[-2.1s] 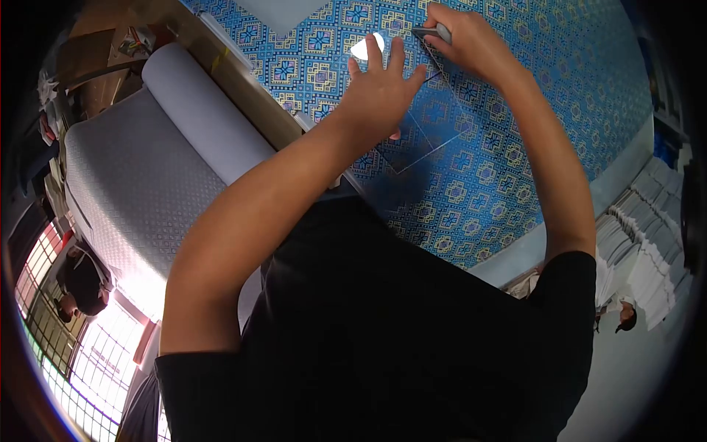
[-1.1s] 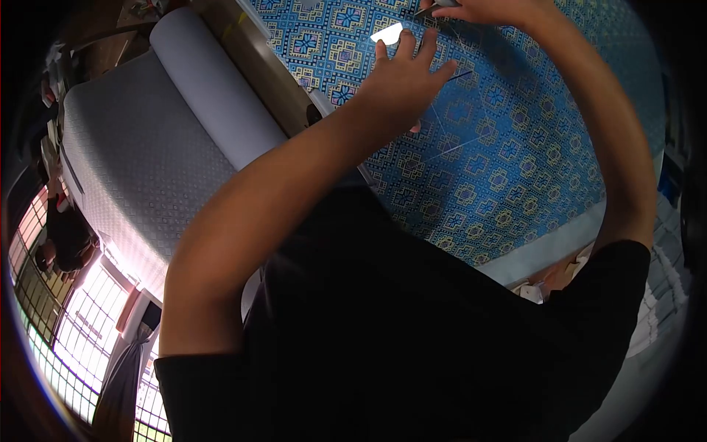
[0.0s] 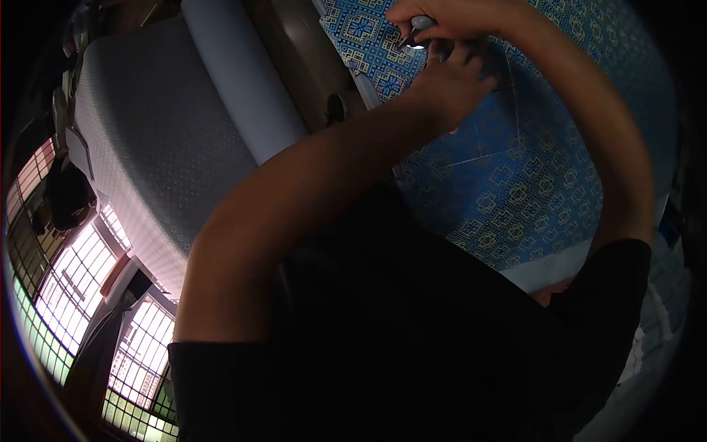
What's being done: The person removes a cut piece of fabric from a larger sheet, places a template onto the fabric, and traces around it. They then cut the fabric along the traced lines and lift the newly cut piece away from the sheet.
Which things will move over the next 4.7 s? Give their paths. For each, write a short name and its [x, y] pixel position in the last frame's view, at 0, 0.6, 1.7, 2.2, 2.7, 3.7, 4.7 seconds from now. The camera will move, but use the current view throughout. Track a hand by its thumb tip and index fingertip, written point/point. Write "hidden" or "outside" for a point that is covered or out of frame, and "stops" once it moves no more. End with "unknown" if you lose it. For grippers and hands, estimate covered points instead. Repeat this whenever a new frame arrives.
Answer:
grey utility knife: [418, 28] [413, 29] [588, 70] [461, 196] [451, 193] [421, 113] [407, 79]
left hand: [448, 111]/[494, 72] [448, 107]/[481, 66] [452, 117]/[488, 66] [467, 121]/[510, 80] [473, 121]/[515, 84] [446, 91]/[497, 62] [427, 74]/[488, 66]
right hand: outside outside [588, 74]/[589, 69] [452, 196]/[458, 187] [443, 192]/[451, 188] [412, 115]/[424, 110] [397, 79]/[409, 68]

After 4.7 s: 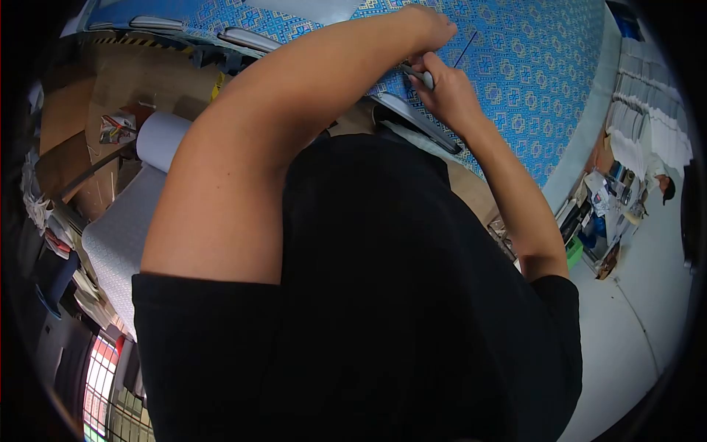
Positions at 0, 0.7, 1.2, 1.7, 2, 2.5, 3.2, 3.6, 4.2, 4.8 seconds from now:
grey utility knife: [420, 76] [423, 82] [474, 37] [463, 14] [461, 11] [453, 5] [465, 17] [461, 14] [460, 8] [446, 33]
left hand: [416, 65]/[447, 29] [409, 61]/[446, 30] [428, 54]/[435, 36] [433, 73]/[440, 24] [431, 72]/[441, 20] [429, 74]/[440, 23] [432, 75]/[442, 22] [432, 74]/[435, 25] [428, 76]/[430, 28] [445, 97]/[436, 81]
right hand: [412, 81]/[416, 67] [414, 82]/[425, 75] [465, 35]/[474, 32] [453, 14]/[460, 9] [452, 11]/[459, 6] [444, 7]/outside [451, 11]/[464, 13] [446, 8]/[461, 10] [447, 1]/[463, 4] [436, 36]/[440, 27]

